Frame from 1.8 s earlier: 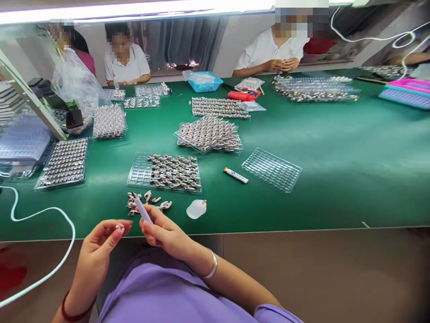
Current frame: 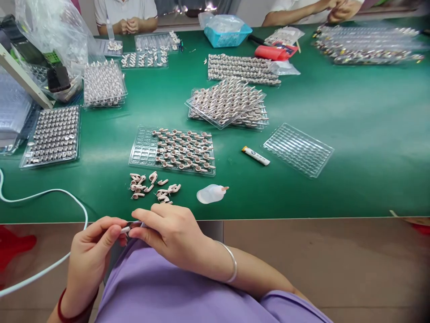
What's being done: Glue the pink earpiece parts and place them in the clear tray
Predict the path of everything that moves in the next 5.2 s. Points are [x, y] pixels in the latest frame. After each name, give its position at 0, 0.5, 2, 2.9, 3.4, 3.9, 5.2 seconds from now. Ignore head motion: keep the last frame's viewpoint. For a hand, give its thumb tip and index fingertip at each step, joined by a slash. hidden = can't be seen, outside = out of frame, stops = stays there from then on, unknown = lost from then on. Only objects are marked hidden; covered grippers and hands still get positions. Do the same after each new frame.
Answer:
lavender utility knife: [137, 224] [136, 224] [137, 227] [139, 230] [141, 231] [143, 233] [140, 231]
pink earpiece part: [125, 231] [124, 231] [127, 233] [127, 236] stops
left hand: [118, 229]/[121, 225] [118, 232]/[120, 226] [119, 234]/[123, 229] [120, 234]/[125, 233] [122, 235]/[128, 236] [122, 236]/[127, 237] [119, 237]/[123, 234]
right hand: [132, 233]/[136, 222] [131, 232]/[136, 225] [133, 235]/[136, 225] [132, 236]/[135, 228] [132, 240]/[137, 235] [133, 241]/[139, 237] [131, 238]/[135, 232]

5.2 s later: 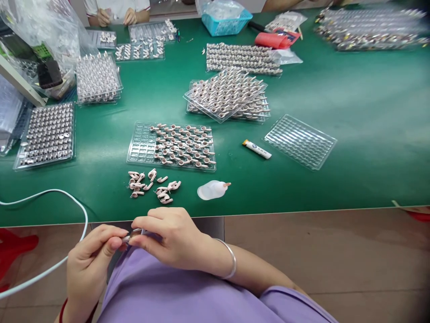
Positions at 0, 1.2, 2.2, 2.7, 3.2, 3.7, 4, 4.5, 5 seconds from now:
lavender utility knife: [140, 231] [140, 233] [139, 232] [139, 232] [139, 232] [139, 231] [139, 231] [144, 228] [151, 218]
right hand: [131, 240]/[135, 232] [132, 241]/[135, 233] [131, 240]/[137, 231] [131, 241]/[138, 231] [132, 241]/[137, 231] [131, 240]/[138, 231] [131, 240]/[138, 231] [132, 240]/[135, 230] [131, 234]/[138, 224]

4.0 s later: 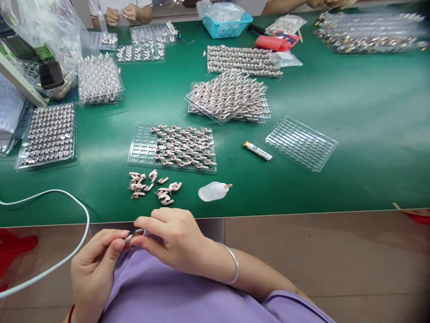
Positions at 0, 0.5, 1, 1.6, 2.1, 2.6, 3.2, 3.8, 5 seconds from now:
lavender utility knife: [140, 232] [146, 229] [152, 219] [142, 232] [142, 232] [142, 232] [142, 233] [143, 234] [145, 236]
left hand: [122, 242]/[124, 236] [122, 242]/[122, 235] [122, 239]/[123, 234] [122, 240]/[123, 233] [122, 241]/[122, 234] [122, 242]/[123, 235] [123, 241]/[126, 235] [124, 241]/[129, 237] [125, 242]/[132, 241]

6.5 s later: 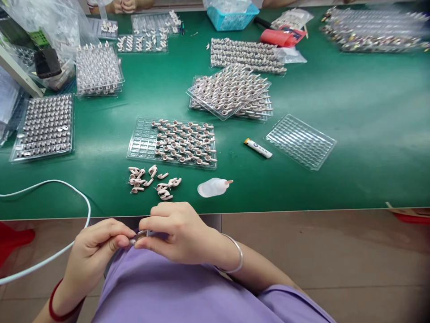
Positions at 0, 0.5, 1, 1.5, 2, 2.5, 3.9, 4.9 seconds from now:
lavender utility knife: [145, 233] [144, 234] [144, 234] [143, 234] [143, 233] [160, 223] [139, 228] [139, 229]
pink earpiece part: [132, 241] [132, 241] [132, 242] [131, 242] [130, 239] [127, 235] stops
left hand: [127, 236]/[134, 239] [127, 236]/[133, 240] [127, 236]/[133, 240] [126, 235]/[132, 239] [124, 234]/[129, 236] [121, 234]/[126, 230] [120, 233]/[123, 227] [120, 234]/[125, 231]
right hand: [134, 245]/[143, 236] [134, 245]/[141, 237] [134, 244]/[141, 236] [135, 243]/[143, 237] [135, 243]/[143, 234] [142, 224]/[138, 220] [130, 238]/[140, 232] [130, 238]/[144, 235]

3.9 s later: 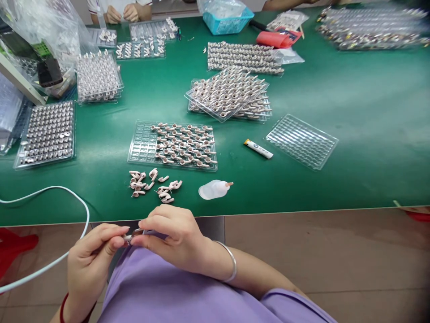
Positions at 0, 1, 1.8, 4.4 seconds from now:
lavender utility knife: [141, 232] [140, 234] [159, 234] hidden
pink earpiece part: [128, 238] [127, 240] [127, 240] [103, 189]
left hand: [122, 238]/[125, 232] [122, 239]/[127, 236] [120, 238]/[121, 233] [114, 194]/[103, 181]

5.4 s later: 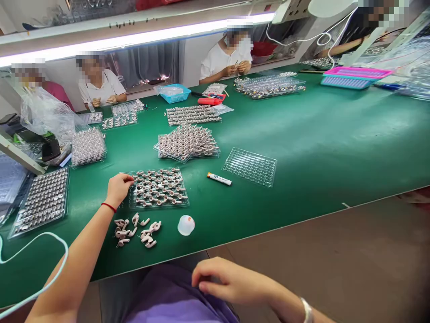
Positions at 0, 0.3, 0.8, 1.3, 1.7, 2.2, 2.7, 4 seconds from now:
pink earpiece part: hidden hidden hidden [159, 224] [153, 225] [160, 221] [162, 218] [164, 260]
translucent white glue bottle: [186, 224] [186, 224] [186, 224] [179, 221] [166, 224] [173, 222] [177, 219] [182, 248]
left hand: [134, 179]/[132, 174] [135, 180]/[133, 175] [142, 215]/[142, 217] [159, 224]/[154, 229] [155, 224]/[154, 229] [164, 223]/[159, 225] [169, 222]/[159, 222] [164, 262]/[169, 277]
right hand: [202, 293]/[194, 294] [171, 273]/[164, 275] [206, 245]/[209, 241] [178, 228]/[173, 215] [165, 230]/[163, 221] [168, 228]/[167, 219] [171, 223]/[171, 214] [167, 259]/[168, 245]

